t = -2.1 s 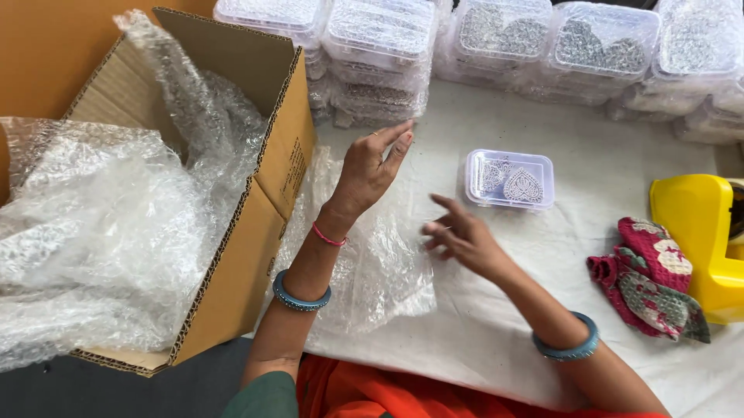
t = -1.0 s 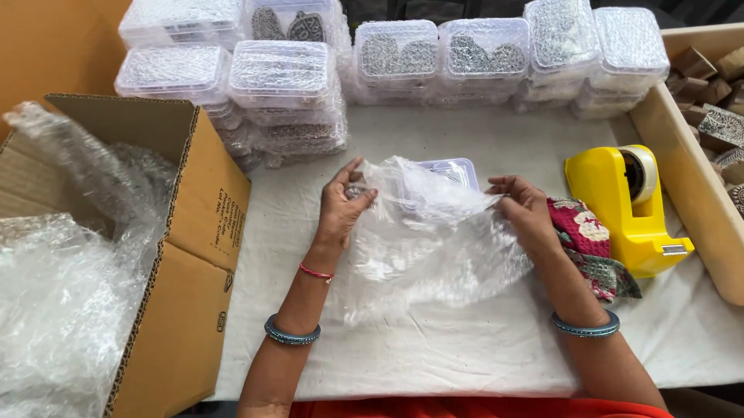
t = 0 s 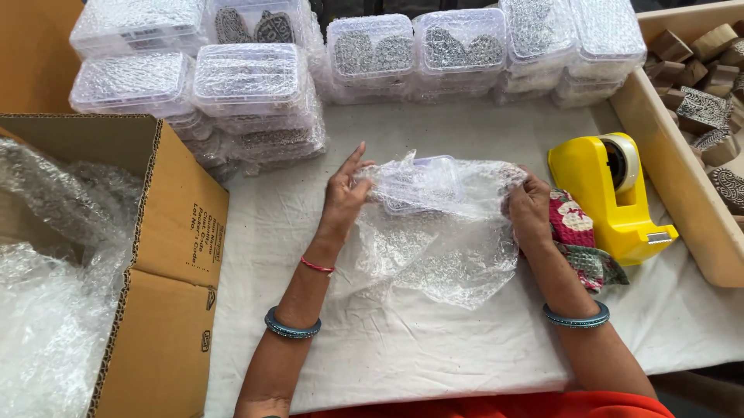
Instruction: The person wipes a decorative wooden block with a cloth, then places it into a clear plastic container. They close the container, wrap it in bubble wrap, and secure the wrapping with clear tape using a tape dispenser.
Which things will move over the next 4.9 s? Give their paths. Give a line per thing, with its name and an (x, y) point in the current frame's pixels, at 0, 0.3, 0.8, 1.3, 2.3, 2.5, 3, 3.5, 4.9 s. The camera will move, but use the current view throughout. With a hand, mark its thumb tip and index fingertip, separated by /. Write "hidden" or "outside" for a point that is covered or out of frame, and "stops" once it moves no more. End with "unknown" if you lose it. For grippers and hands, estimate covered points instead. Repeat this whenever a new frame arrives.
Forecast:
clear plastic container with carved blocks: (420, 186) (420, 186) (420, 186) (420, 186) (420, 186) (420, 186) (420, 186) (420, 186) (445, 182)
bubble wrap sheet: (435, 226) (427, 231) (426, 220) (430, 222) (425, 191) (425, 195) (431, 189) (424, 188) (433, 185)
left hand: (366, 176)/(362, 143) (372, 177)/(367, 158) (370, 176)/(372, 149) (381, 182)/(362, 138) (377, 185)/(357, 139) (381, 186)/(363, 137) (377, 182)/(369, 139) (374, 188)/(378, 142) (435, 223)/(420, 153)
right hand: (511, 178)/(501, 176) (501, 191)/(496, 165) (508, 171)/(503, 175) (508, 174)/(528, 148) (513, 148)/(519, 135) (522, 156)/(522, 129) (509, 155)/(501, 157) (452, 180)/(458, 171) (466, 215)/(474, 153)

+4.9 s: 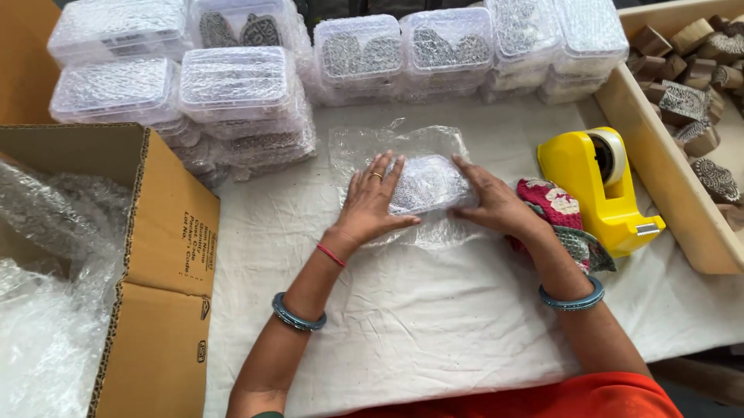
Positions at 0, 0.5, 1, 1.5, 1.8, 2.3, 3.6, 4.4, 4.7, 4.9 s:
clear plastic container with carved blocks: (428, 185) (416, 188) (406, 186) (409, 187) (415, 187) (409, 190) stops
bubble wrap sheet: (416, 188) (427, 193) (407, 192) (407, 194) (414, 196) (410, 194) (414, 196) (418, 206) (416, 196) (406, 199)
left hand: (420, 225)/(402, 157) (396, 239)/(393, 155) (348, 235)/(337, 162) (394, 212)/(378, 153) (408, 233)/(395, 156) (347, 178)/(355, 158) (347, 160)/(340, 163) (340, 159)/(348, 163) (340, 169)/(337, 179) (337, 176)/(332, 185)
right hand: (450, 216)/(455, 154) (497, 204)/(500, 168) (418, 219)/(419, 155) (422, 225)/(420, 155) (430, 225)/(431, 151) (375, 273)/(367, 233) (504, 183)/(487, 191) (459, 172)/(463, 160) (464, 134)/(456, 121) (449, 142)/(447, 122)

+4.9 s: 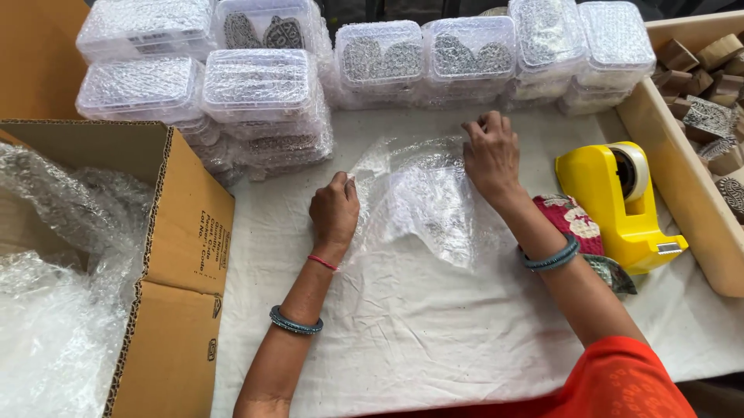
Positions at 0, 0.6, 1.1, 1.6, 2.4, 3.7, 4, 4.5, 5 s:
bubble wrap sheet: (421, 203) (410, 203) (420, 198) (428, 212) (423, 200) (420, 201) (417, 216) (427, 202) (447, 217)
left hand: (353, 177)/(347, 185) (332, 172)/(327, 188) (346, 190)/(338, 192) (346, 187)/(337, 190) (423, 232)/(411, 155) (359, 198)/(344, 182) (334, 205)/(337, 206) (382, 184)/(359, 134) (380, 208)/(392, 206)
right hand: (467, 148)/(465, 128) (454, 225)/(459, 167) (504, 211)/(473, 174) (402, 218)/(393, 171) (426, 229)/(430, 153) (482, 191)/(491, 155) (461, 223)/(450, 205) (517, 194)/(511, 185) (533, 208)/(520, 202)

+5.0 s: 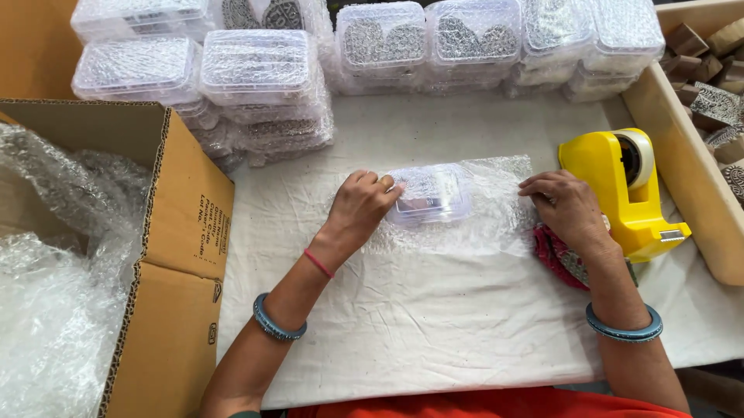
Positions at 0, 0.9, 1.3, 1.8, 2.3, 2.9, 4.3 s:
clear plastic container with carved blocks: (428, 194) (413, 196) (419, 193) (413, 196) (413, 193) (417, 191) (426, 201)
bubble wrap sheet: (448, 206) (423, 208) (424, 206) (420, 192) (425, 191) (424, 194) (420, 200)
left hand: (380, 196)/(392, 195) (402, 210)/(407, 179) (407, 203)/(409, 195) (426, 227)/(404, 200) (401, 193)/(394, 195) (408, 216)/(411, 194) (416, 203)/(422, 183)
right hand: (535, 196)/(523, 191) (416, 225)/(410, 186) (449, 269)/(435, 232) (437, 187)/(440, 184) (428, 185)/(442, 182) (430, 183)/(444, 179) (450, 171)/(454, 166)

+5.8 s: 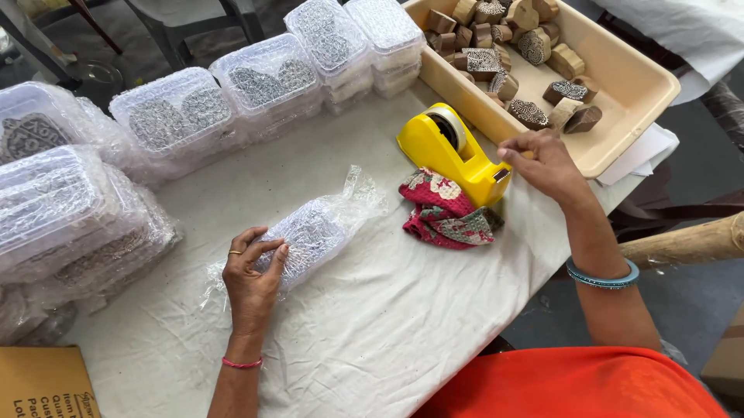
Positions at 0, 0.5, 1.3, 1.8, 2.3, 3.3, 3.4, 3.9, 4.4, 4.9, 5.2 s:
bubble wrap sheet: (302, 240) (300, 242) (303, 239) (301, 241) (292, 243) (293, 243) (295, 240) (302, 236) (302, 237) (293, 247) (288, 249)
strip of clear tape: hidden (484, 157) (508, 181) (512, 180) (288, 231) (289, 231) (291, 228) hidden hidden hidden hidden
left hand: (287, 249)/(282, 241) (285, 252)/(279, 243) (285, 249)/(281, 239) (283, 247)/(277, 242) (285, 244)/(279, 240) (282, 245)/(272, 230) (283, 246)/(276, 230) (287, 244)/(287, 230) (285, 247)/(284, 232) (332, 233)/(327, 214) (332, 232)/(328, 215)
right hand: (501, 152)/(502, 148) (494, 161)/(491, 159) (512, 184)/(512, 188) (516, 186)/(515, 188) (292, 228)/(301, 230) (288, 231)/(297, 218) (289, 230)/(300, 215) (341, 210)/(358, 189) (330, 238)/(315, 220) (343, 202)/(330, 179) (337, 209)/(328, 175)

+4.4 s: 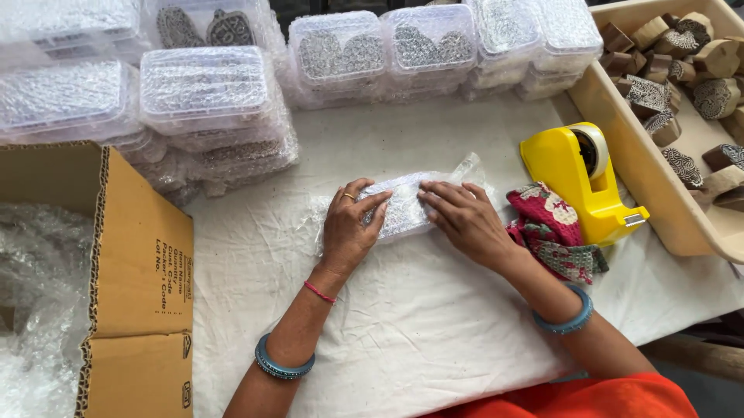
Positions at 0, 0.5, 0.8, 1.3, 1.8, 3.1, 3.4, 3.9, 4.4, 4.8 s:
bubble wrap sheet: (405, 206) (392, 212) (386, 212) (380, 219) (390, 214) (390, 214) (392, 212) (389, 213) (373, 217) (374, 218)
left hand: (385, 209)/(390, 195) (435, 213)/(437, 194) (434, 213)/(436, 196) (433, 207)/(431, 191) (433, 206)/(436, 186) (437, 206)/(430, 174) (441, 208)/(432, 183) (438, 206)/(434, 195) (404, 174)/(410, 158) (413, 179)/(416, 172)
right hand: (430, 218)/(423, 195) (453, 189)/(452, 163) (443, 194)/(448, 158) (448, 198)/(445, 193) (459, 221)/(458, 205) (446, 188)/(452, 181) (452, 185)/(456, 177) (445, 189)/(449, 177) (436, 214)/(429, 176) (417, 233)/(406, 208)

